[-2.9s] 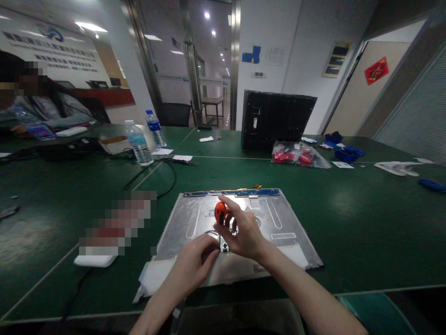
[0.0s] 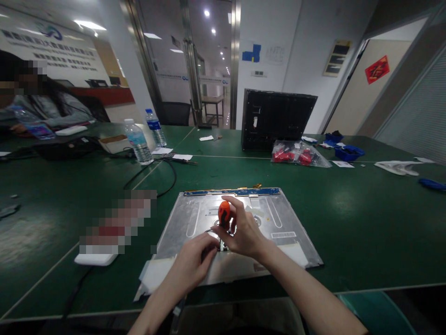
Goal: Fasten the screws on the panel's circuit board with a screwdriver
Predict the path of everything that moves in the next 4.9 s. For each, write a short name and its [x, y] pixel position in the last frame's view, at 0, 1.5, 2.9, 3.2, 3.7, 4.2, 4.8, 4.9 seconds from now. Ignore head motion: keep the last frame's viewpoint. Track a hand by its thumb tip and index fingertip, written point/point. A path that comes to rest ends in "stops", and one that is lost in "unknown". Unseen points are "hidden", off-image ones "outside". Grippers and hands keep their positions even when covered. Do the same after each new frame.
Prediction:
orange and black screwdriver: [224, 218] [286, 216] [278, 206] [268, 187] [268, 190] [269, 186] [264, 187] [263, 188]
small dark screw: hidden [222, 209] [221, 203] [243, 203] [250, 213] stops
left hand: [213, 249]/[219, 252] [205, 224]/[208, 216] [220, 204]/[217, 207] [241, 204]/[243, 207] [247, 215]/[247, 217] stops
right hand: [215, 228]/[222, 199] [283, 208]/[286, 204] [275, 197]/[277, 197] [266, 179]/[269, 178] [266, 183]/[269, 182] [266, 182]/[272, 175] [258, 188]/[264, 171] [257, 188]/[264, 171]

